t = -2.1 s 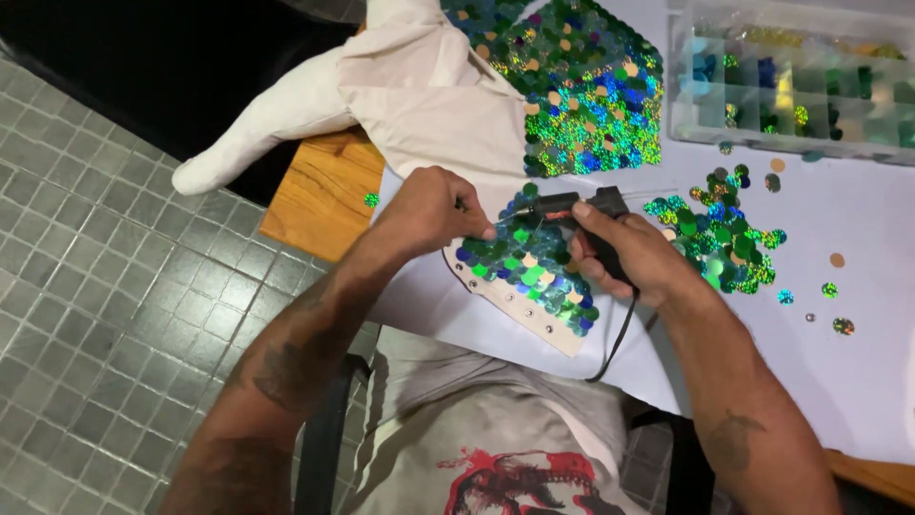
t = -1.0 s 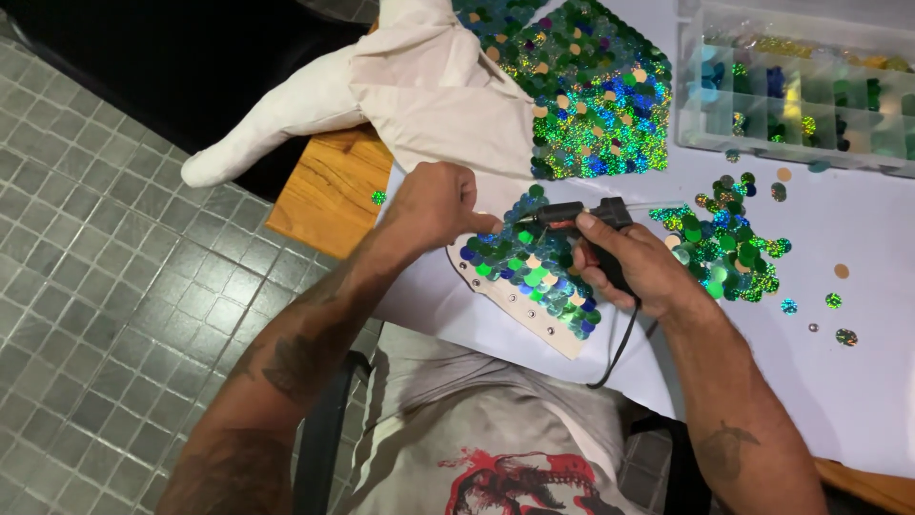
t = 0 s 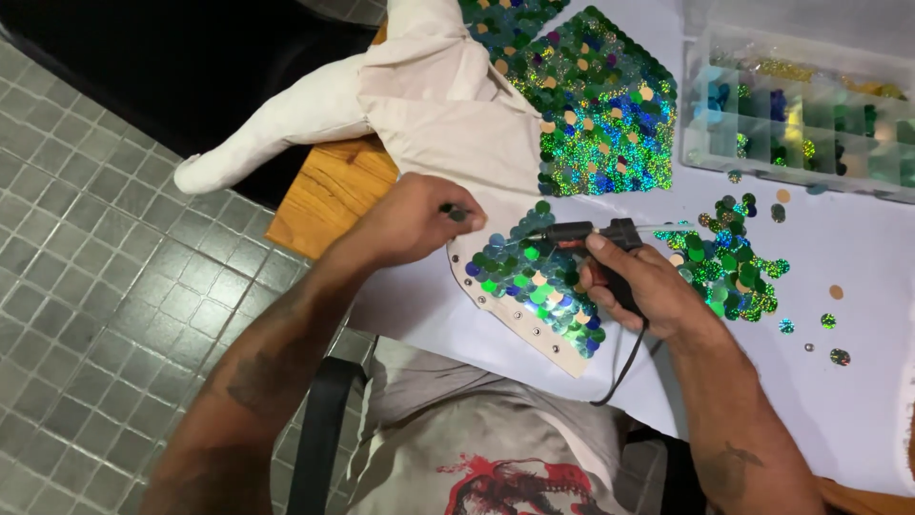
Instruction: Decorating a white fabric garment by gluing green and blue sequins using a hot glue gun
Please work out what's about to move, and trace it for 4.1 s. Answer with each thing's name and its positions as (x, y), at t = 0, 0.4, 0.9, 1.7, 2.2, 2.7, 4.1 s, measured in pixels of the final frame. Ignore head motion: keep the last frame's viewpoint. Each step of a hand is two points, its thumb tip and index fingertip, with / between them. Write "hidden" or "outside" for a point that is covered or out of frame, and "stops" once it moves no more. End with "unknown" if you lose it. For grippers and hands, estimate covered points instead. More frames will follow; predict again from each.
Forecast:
black hot glue gun: (600, 239) (569, 222) (563, 221) (610, 227) (611, 228) (611, 230) (575, 216)
handful of green and blue sequins: (456, 213) (419, 221) (450, 208) hidden hidden hidden (467, 190)
left hand: (476, 231)/(479, 220) (460, 222)/(467, 218) (482, 226)/(484, 220) (501, 228)/(501, 224) (502, 232)/(495, 222) (505, 232)/(496, 222) (493, 210)/(498, 211)
right hand: (595, 236)/(584, 283) (554, 227)/(563, 274) (543, 228)/(565, 277) (601, 220)/(591, 270) (601, 220)/(592, 269) (600, 223)/(592, 271) (554, 226)/(570, 274)

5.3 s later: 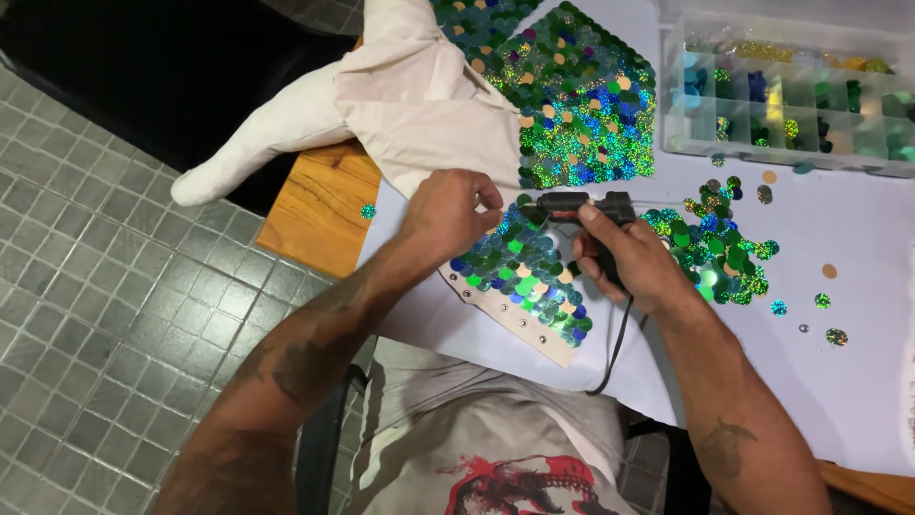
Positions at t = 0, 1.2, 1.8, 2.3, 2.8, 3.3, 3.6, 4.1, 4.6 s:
black hot glue gun: (595, 212) (556, 190) (588, 202) (599, 213) (610, 205) (606, 204) (607, 204) (608, 205) (590, 249)
handful of green and blue sequins: hidden (431, 206) (482, 193) (488, 191) (469, 184) hidden hidden hidden hidden
left hand: (496, 214)/(498, 208) (464, 217)/(475, 211) (499, 202)/(497, 202) (505, 207)/(503, 204) (502, 187)/(504, 190) (480, 218)/(497, 216) (477, 218)/(499, 218) (466, 199)/(487, 190) (449, 203)/(486, 187)
right hand: (584, 206)/(573, 253) (536, 197)/(556, 246) (571, 205)/(572, 247) (581, 211)/(579, 256) (604, 201)/(581, 242) (601, 202)/(581, 242) (601, 203)/(579, 242) (603, 205)/(578, 241) (593, 258)/(555, 277)

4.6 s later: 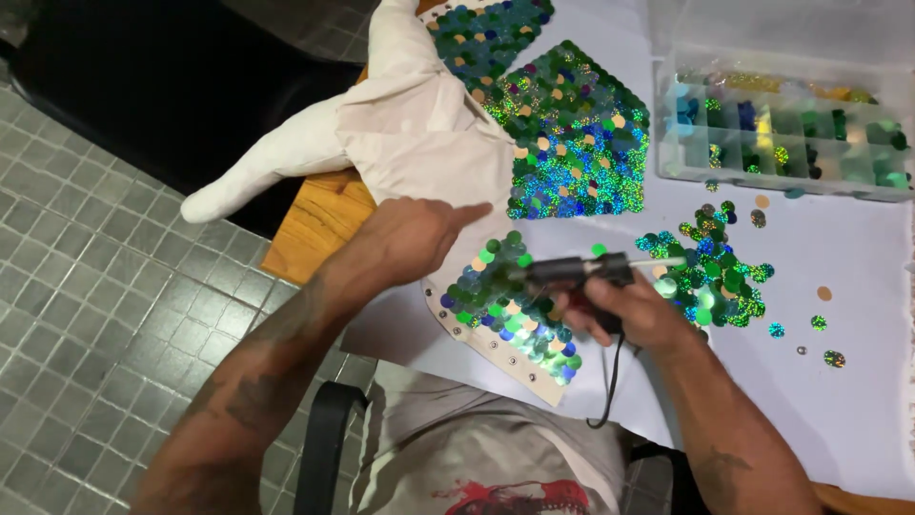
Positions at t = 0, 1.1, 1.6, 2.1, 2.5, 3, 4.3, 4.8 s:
black hot glue gun: (589, 275) (546, 231) (553, 225) (585, 230) (589, 229) (595, 228) (566, 228) (558, 223)
left hand: (450, 229)/(486, 212) (456, 212)/(477, 219) (479, 236)/(483, 230) (493, 245)/(496, 236) (497, 247)/(495, 236) (493, 247)/(505, 240) (443, 181)/(461, 220) (448, 231)/(469, 228)
right hand: (593, 284)/(555, 301) (529, 234)/(552, 281) (533, 227)/(550, 273) (574, 225)/(567, 271) (578, 226)/(570, 269) (585, 229)/(572, 268) (548, 226)/(558, 269) (537, 229)/(565, 277)

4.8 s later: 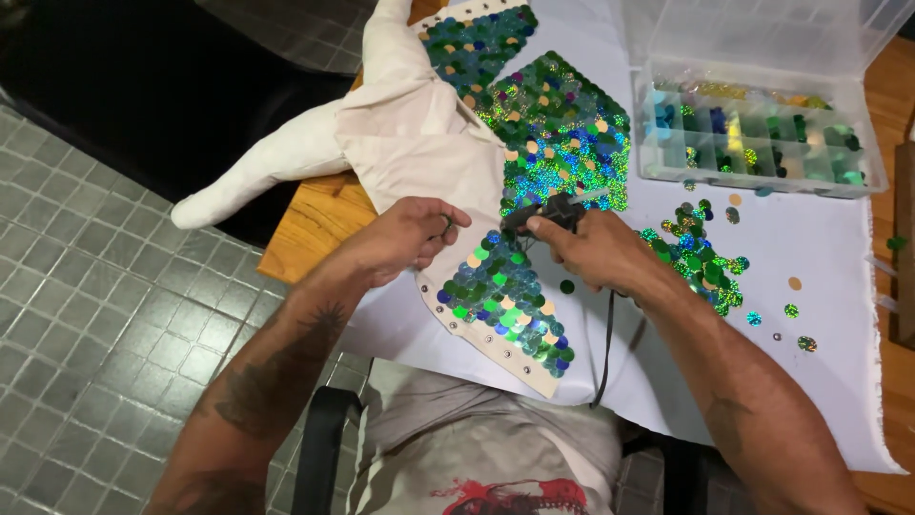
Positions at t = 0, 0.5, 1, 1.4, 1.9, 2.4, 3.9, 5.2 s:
black hot glue gun: (552, 215) (603, 216) (620, 217) (621, 215) (615, 214) (616, 216) (608, 210) (658, 232)
handful of green and blue sequins: (445, 225) (455, 214) (477, 219) (477, 199) (461, 204) (459, 201) hidden hidden
left hand: (445, 226)/(465, 224) (483, 221)/(484, 228) (495, 208)/(499, 212) (503, 221)/(494, 212) (488, 221)/(492, 211) (487, 217)/(488, 216) (489, 216)/(491, 215) (440, 233)/(451, 217)
right hand: (532, 220)/(559, 266) (584, 217)/(570, 255) (587, 223)/(571, 261) (590, 223)/(571, 260) (588, 224)/(571, 263) (588, 224)/(572, 263) (588, 224)/(574, 260) (649, 270)/(672, 252)

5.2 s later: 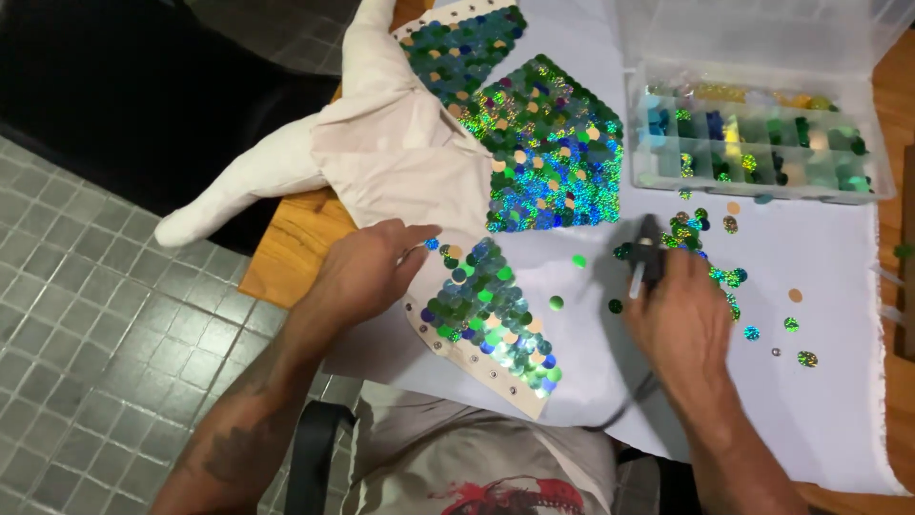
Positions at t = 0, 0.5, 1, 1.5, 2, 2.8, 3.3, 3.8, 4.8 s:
black hot glue gun: (646, 255) (672, 276) (652, 281) stops
white fabric garment with sequined panels: (446, 183) (446, 183) (446, 183) (456, 183) (452, 189) (441, 207) stops
left hand: (423, 251)/(436, 233) (419, 258)/(391, 278) (286, 156)/(288, 168) (400, 83)/(335, 86) (383, 97)/(328, 110) (397, 314)/(380, 327) (372, 315)/(364, 319) (372, 312)/(360, 317) (378, 272)/(401, 270)
right hand: (642, 284)/(666, 266) (653, 301)/(702, 295) (527, 246)/(530, 181) (508, 282)/(517, 234) (490, 180)/(485, 128) (478, 333)/(474, 300) (461, 311)/(461, 256) (443, 353)/(433, 296) (506, 279)/(489, 261)

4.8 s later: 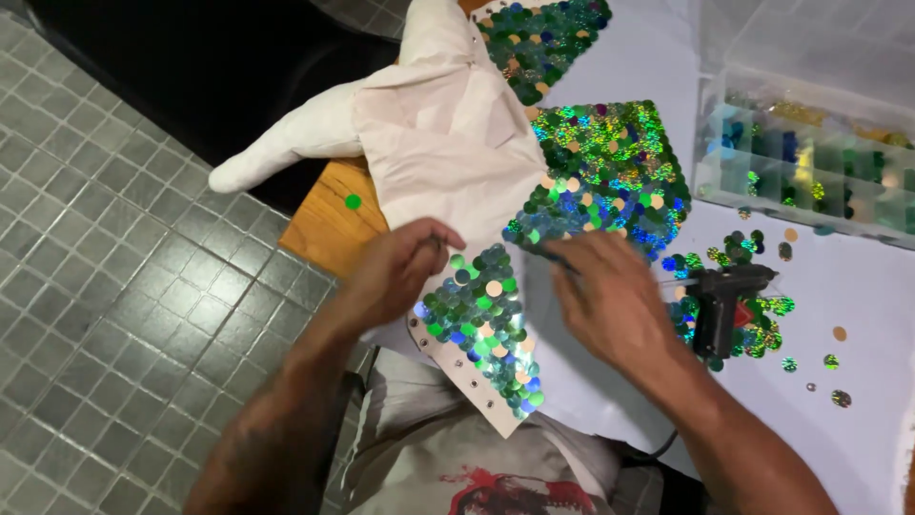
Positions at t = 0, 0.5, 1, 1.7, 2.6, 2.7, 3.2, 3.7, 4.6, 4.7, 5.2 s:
black hot glue gun: (723, 298) (726, 289) (811, 303) (557, 251) (598, 255) (605, 254) (618, 267) (638, 276) (799, 345) (824, 345) (835, 351)
handful of green and blue sequins: hidden hidden (434, 214) (463, 210) (477, 218) (477, 219) (474, 213) (478, 217) hidden hidden hidden
left hand: (433, 246)/(456, 247) (447, 266)/(463, 249) (453, 226)/(455, 232) (481, 232)/(486, 229) (499, 239)/(498, 238) (495, 237)/(493, 232) (500, 241)/(490, 234) (496, 238)/(488, 231) (482, 252)/(484, 251) (475, 245)/(477, 242) (484, 261)/(485, 249)
right hand: (557, 273)/(543, 251) (704, 325)/(732, 327) (777, 319)/(785, 291) (551, 243)/(554, 288) (579, 245)/(568, 292) (591, 253)/(576, 294) (607, 263)/(580, 291) (626, 262)/(588, 270) (779, 341)/(752, 334) (798, 344)/(822, 355) (795, 363)/(884, 363)

